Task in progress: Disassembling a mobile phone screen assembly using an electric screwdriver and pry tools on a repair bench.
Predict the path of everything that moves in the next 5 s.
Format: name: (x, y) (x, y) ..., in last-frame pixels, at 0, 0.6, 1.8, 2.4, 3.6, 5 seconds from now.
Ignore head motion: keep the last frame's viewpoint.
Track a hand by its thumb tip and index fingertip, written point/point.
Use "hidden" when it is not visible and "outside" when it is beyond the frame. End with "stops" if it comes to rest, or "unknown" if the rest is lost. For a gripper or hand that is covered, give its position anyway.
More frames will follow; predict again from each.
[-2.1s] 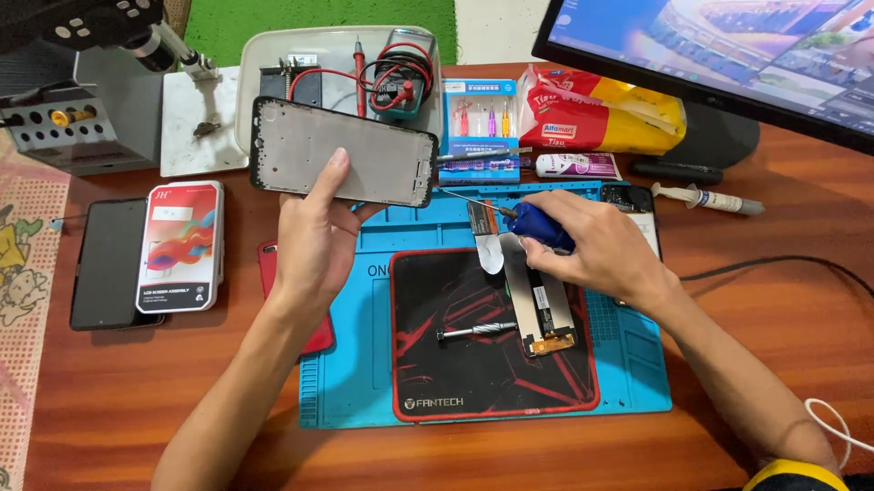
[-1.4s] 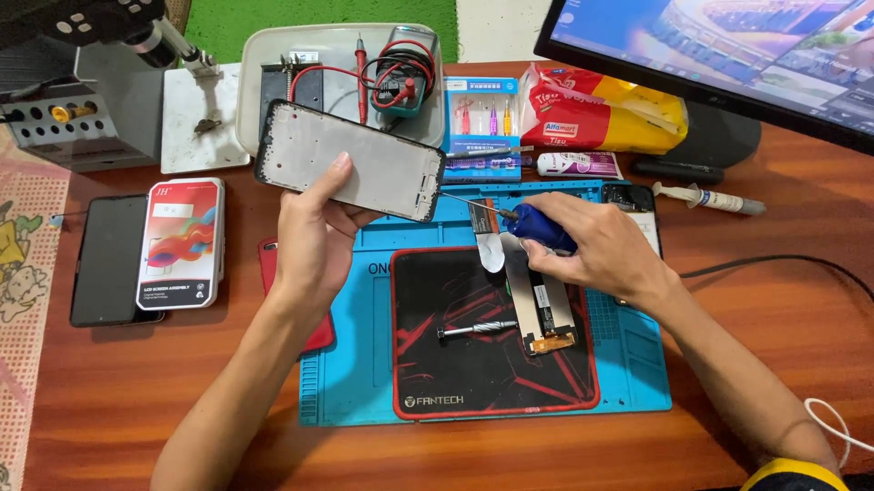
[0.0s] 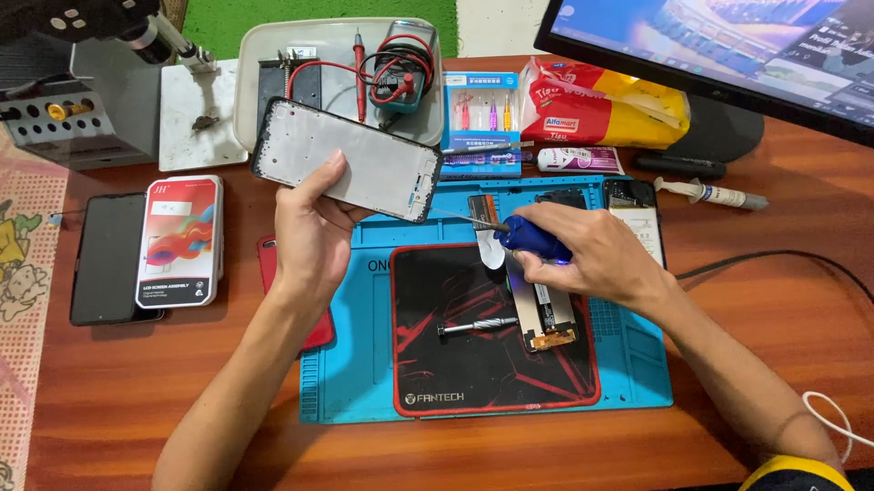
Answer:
grey phone frame with black rim: (347, 160) (339, 156) (380, 176) (403, 158) (406, 183) (393, 253)
blue electric rotary tool: (537, 240) (529, 245) (557, 217) (628, 174) (598, 155) (607, 149)
left hand: (337, 151)/(338, 144) (333, 155)/(314, 158) (350, 159)/(351, 159) (355, 162)/(369, 155) (426, 245)/(429, 184) (350, 231)/(421, 230)
right hand: (517, 254)/(512, 221) (510, 258)/(510, 227) (531, 244)/(534, 199) (600, 202)/(608, 157) (585, 158)/(579, 131) (521, 224)/(528, 230)

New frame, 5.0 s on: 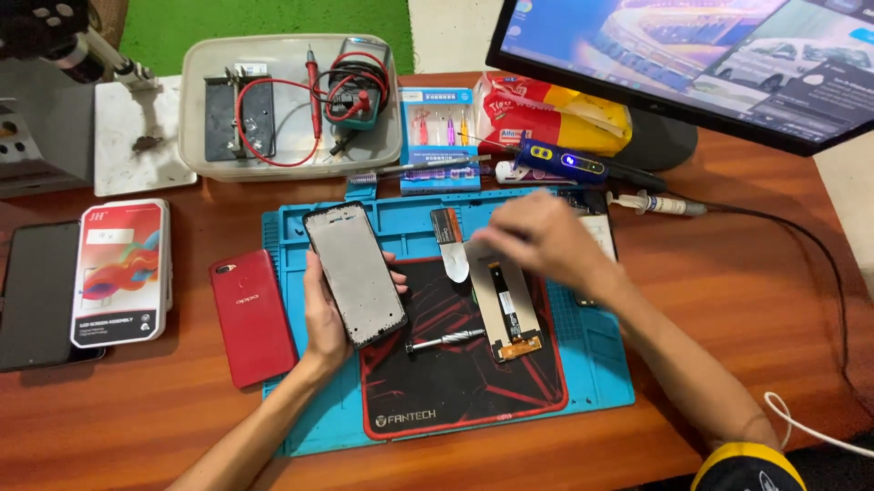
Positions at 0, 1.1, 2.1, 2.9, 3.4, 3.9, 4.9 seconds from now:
grey phone frame with black rim: (355, 273) (352, 275) (328, 280) (345, 279) (330, 280) stops
silver precision blade knife: (434, 165) (416, 169) (447, 298) (483, 322) (472, 335) stops
left hand: (308, 253)/(382, 247) (294, 256)/(338, 221) (301, 264)/(355, 243) (365, 260)/(370, 243) (354, 258)/(363, 248) (351, 258)/(363, 256) (341, 247)/(348, 238)
right hand: (481, 238)/(489, 243) (460, 172)/(451, 158) (421, 303)/(434, 297) (441, 302)/(441, 295) (431, 309)/(430, 305) (430, 313)/(430, 313) (433, 312)/(435, 313)

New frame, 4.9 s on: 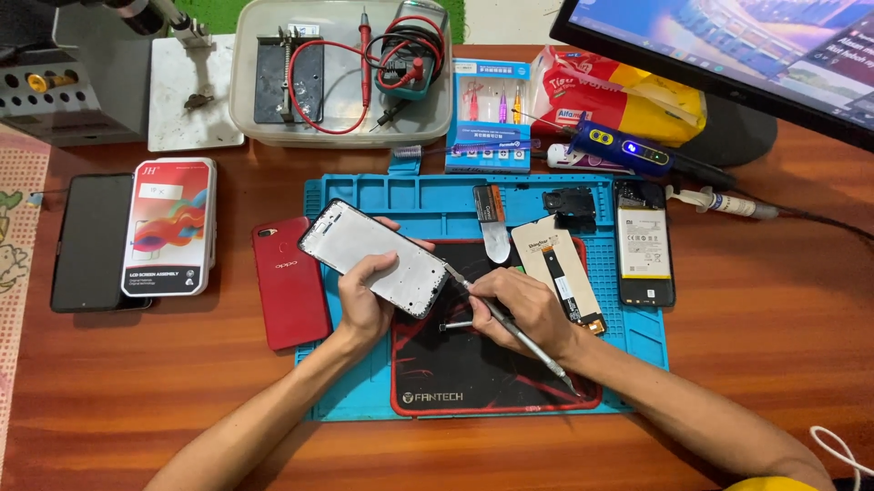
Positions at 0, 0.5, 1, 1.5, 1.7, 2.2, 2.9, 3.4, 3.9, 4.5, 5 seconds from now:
grey phone frame with black rim: (373, 258) (374, 256) (381, 260) (399, 277) (397, 276) (398, 274) (419, 289) (429, 296) (423, 294) (426, 293) (429, 298)
silver precision blade knife: (515, 329) (511, 327) (503, 326) (509, 333) (510, 333) (509, 335) (506, 328) (507, 321) (515, 311) (508, 316) (503, 309)
left hand: (382, 222)/(389, 214) (398, 235)/(402, 224) (399, 261)/(409, 228) (418, 282)/(431, 243) (419, 283)/(432, 242) (417, 277)/(430, 231) (443, 285)/(446, 246) (457, 277)/(452, 267) (454, 287)/(446, 271) stops
right hand: (471, 297)/(473, 299) (468, 295)/(469, 296) (461, 290)/(461, 290) (461, 300)/(464, 296) (462, 300)/(464, 298) (463, 301)/(469, 299) (461, 290)/(466, 287) (467, 278)/(470, 279) (473, 276)/(471, 268) (464, 283)/(464, 271) (461, 271)/(460, 265)

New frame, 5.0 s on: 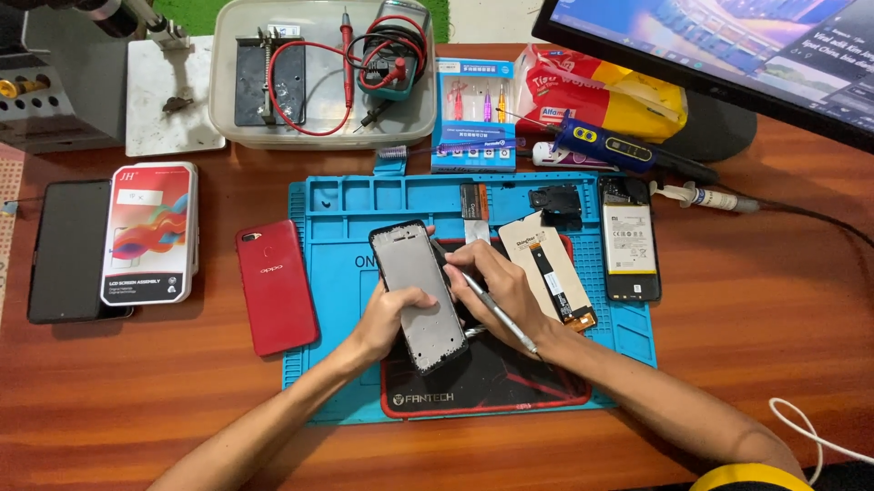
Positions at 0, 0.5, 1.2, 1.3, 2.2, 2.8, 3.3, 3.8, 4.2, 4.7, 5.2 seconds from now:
grey phone frame with black rim: (418, 296) (412, 292) (412, 288) (411, 289) (416, 284) (411, 278) (382, 258) (365, 260) (370, 266) (394, 270) (394, 265)
silver precision blade knife: (492, 306) (517, 284) (499, 232) (499, 227) (543, 250) (627, 207) (480, 375) (533, 252) (408, 216) (527, 274) (512, 290)
LCD panel with flex cable: (546, 273) (546, 273) (546, 273) (546, 273) (559, 281) (639, 242) (632, 236) stops
left hand: (439, 288)/(434, 262) (448, 291)/(438, 266) (448, 283)/(435, 259) (437, 287)/(450, 263) (435, 286)/(456, 240) (429, 285)/(431, 216) (389, 250)/(420, 229) (355, 243)/(395, 219) (340, 241)/(396, 220) (403, 250)/(430, 243) (384, 231)/(408, 223)
right hand: (449, 268)/(449, 263) (476, 246)/(471, 253) (481, 235)/(493, 221) (486, 218)/(490, 215) (513, 266)/(549, 231) (598, 214)/(652, 182) (463, 358)/(449, 344) (498, 230)/(511, 235) (387, 194)/(391, 199) (487, 234)/(469, 243) (484, 259)/(460, 244)

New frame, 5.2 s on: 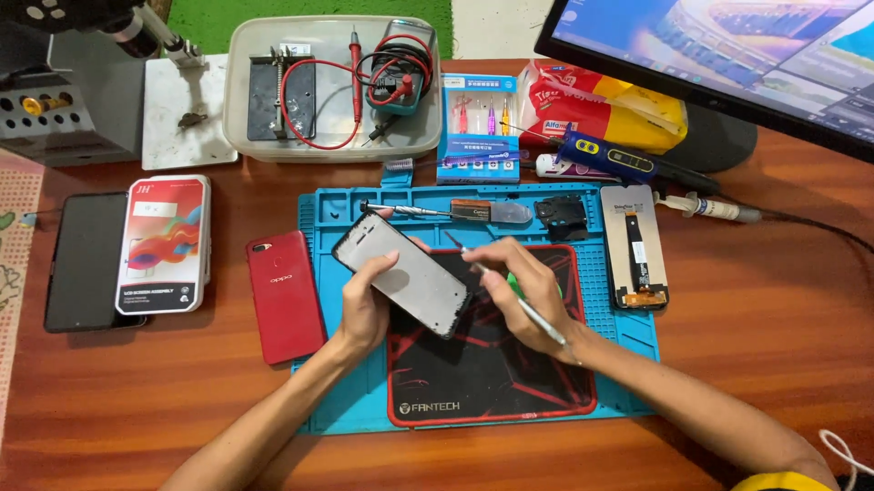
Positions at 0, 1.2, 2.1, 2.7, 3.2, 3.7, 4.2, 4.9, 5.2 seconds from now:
grey phone frame with black rim: (402, 276) (403, 285) (413, 301) (428, 313) (429, 316) (431, 318) (432, 320) (437, 320) (430, 305)
silver precision blade knife: (516, 300) (507, 323) (501, 321) (494, 312) (495, 315) (495, 314) (502, 321) (514, 315) (503, 328)
left hand: (391, 243)/(415, 235) (415, 248)/(417, 250) (416, 274)/(412, 265) (426, 288)/(423, 278) (428, 289)/(425, 277) (435, 287)/(430, 275) (435, 289)/(430, 275) (445, 284)/(438, 265) (447, 270)/(440, 252)
right hand: (489, 269)/(465, 255) (467, 300)/(464, 298) (466, 302)/(463, 302) (463, 294)/(461, 295) (464, 295)/(461, 295) (461, 292)/(458, 290) (462, 296)/(466, 296) (470, 288)/(474, 284) (459, 300)/(459, 292)

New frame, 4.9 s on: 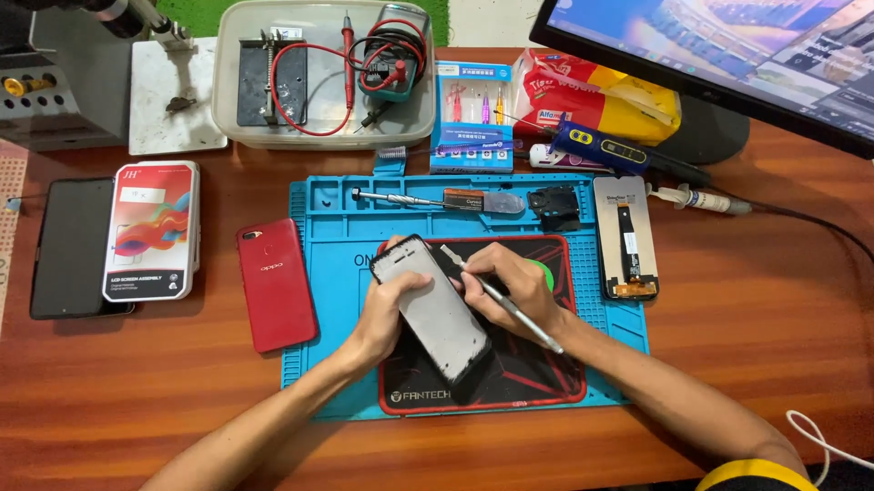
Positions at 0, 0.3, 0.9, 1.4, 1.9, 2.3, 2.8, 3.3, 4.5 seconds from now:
silver precision blade knife: (507, 303) (495, 316) (494, 314) (494, 316) (498, 312) (495, 307) (500, 310) (497, 306) (503, 309)
left hand: (438, 272)/(432, 253) (440, 258)/(434, 240) (437, 264)/(435, 251) (443, 274)/(444, 262) (445, 274)/(448, 265) (443, 275)/(445, 266) (432, 275)/(427, 265) (434, 285)/(426, 271) (438, 290)/(430, 271)

